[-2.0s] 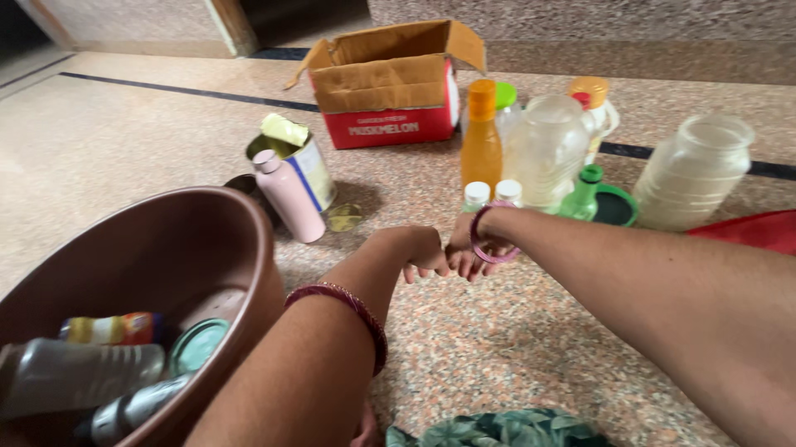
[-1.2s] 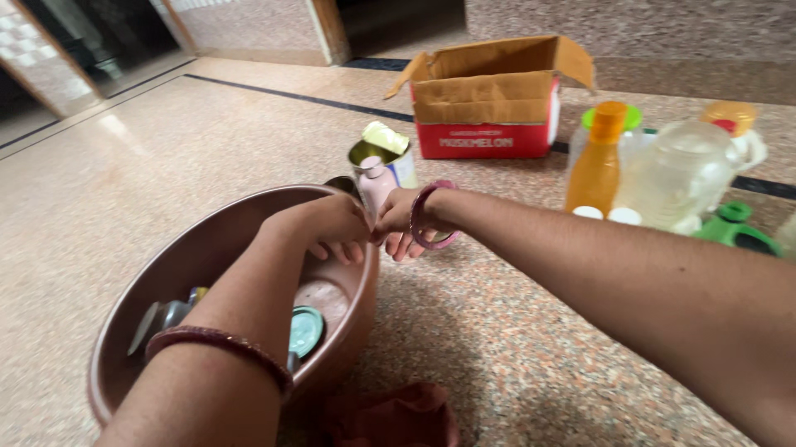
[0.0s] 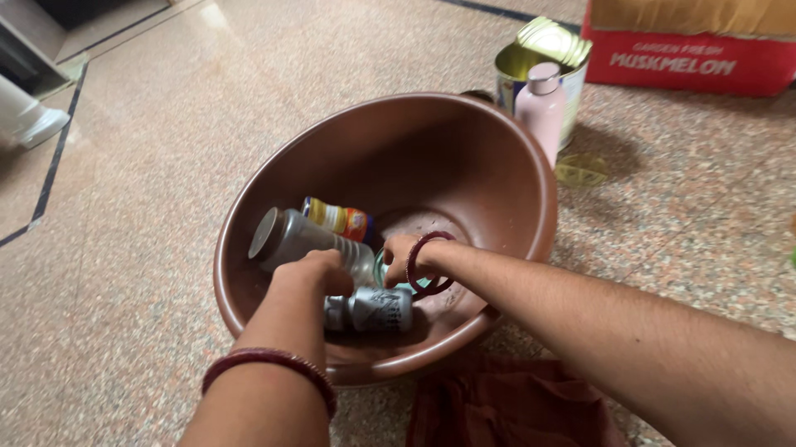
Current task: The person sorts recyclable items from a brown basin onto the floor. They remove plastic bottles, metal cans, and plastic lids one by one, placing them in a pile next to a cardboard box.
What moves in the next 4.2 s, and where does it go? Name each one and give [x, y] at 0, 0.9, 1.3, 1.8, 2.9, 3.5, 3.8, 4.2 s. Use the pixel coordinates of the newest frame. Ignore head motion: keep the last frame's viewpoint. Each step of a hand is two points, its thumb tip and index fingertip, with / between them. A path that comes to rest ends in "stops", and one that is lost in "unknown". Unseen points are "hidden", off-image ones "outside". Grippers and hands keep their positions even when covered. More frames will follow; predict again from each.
grey sports bottle with black cap: [367, 310] [391, 324] [410, 305] [419, 241] [607, 179] [716, 187] [735, 202] [716, 207]
left hand: [347, 295]/[335, 273] [372, 314]/[349, 294] [381, 284]/[367, 281] [361, 215]/[357, 212] [569, 70]/[527, 122] [674, 119]/[614, 158] [754, 182]/[694, 206] [736, 138]/[653, 166]
right hand: [390, 288]/[389, 263] [407, 338]/[407, 294] [440, 327]/[439, 298] [439, 272]/[425, 221] [567, 203]/[562, 175] [701, 115]/[643, 188] [709, 143]/[653, 209] [663, 198]/[660, 218]

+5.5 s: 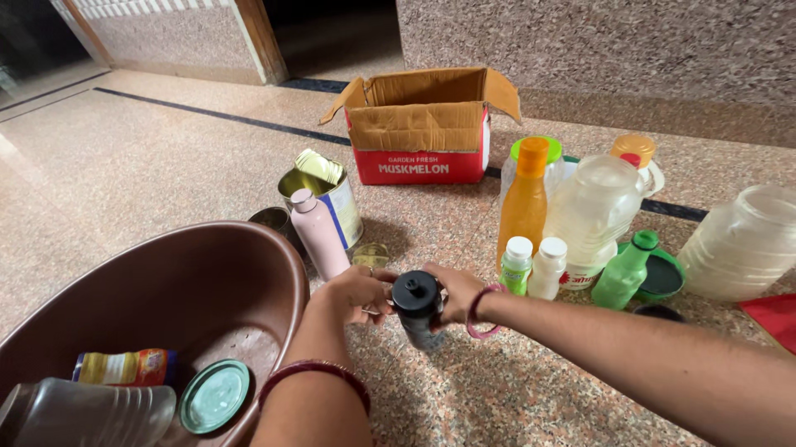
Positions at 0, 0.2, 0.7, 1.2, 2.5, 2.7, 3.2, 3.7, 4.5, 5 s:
grey sports bottle with black cap: [419, 310] [418, 305] [442, 350] [505, 347] [628, 334] [631, 327] [629, 323] [621, 330] [621, 330] hidden
left hand: [387, 307]/[403, 283] [387, 307]/[402, 284] [435, 294]/[426, 298] [496, 291]/[484, 306] [638, 301]/[611, 304] [646, 303]/[616, 298] [634, 293]/[598, 288] [582, 284]/[550, 273] [432, 256]/[421, 257] [262, 274]/[269, 281]
right hand: [431, 333]/[418, 278] [429, 335]/[418, 280] [447, 342]/[444, 312] [505, 316]/[500, 310] [648, 331]/[644, 311] [653, 323]/[646, 301] [670, 315]/[671, 266] [664, 306]/[672, 274] [438, 279]/[426, 259] [309, 295]/[305, 279]

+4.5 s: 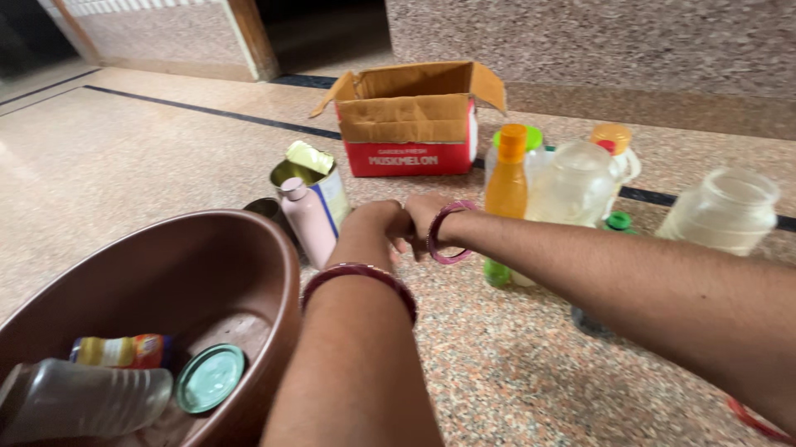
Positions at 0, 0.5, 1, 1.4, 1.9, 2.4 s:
left hand: [419, 238]/[410, 240] [258, 255]/[265, 262] [211, 304]/[191, 299] [189, 347]/[177, 350] [195, 377]/[180, 349] [215, 407]/[211, 344]
right hand: [424, 260]/[413, 241] [303, 273]/[298, 259] [246, 306]/[238, 293] [205, 335]/[205, 317] [211, 335]/[214, 333] [233, 357]/[245, 357]

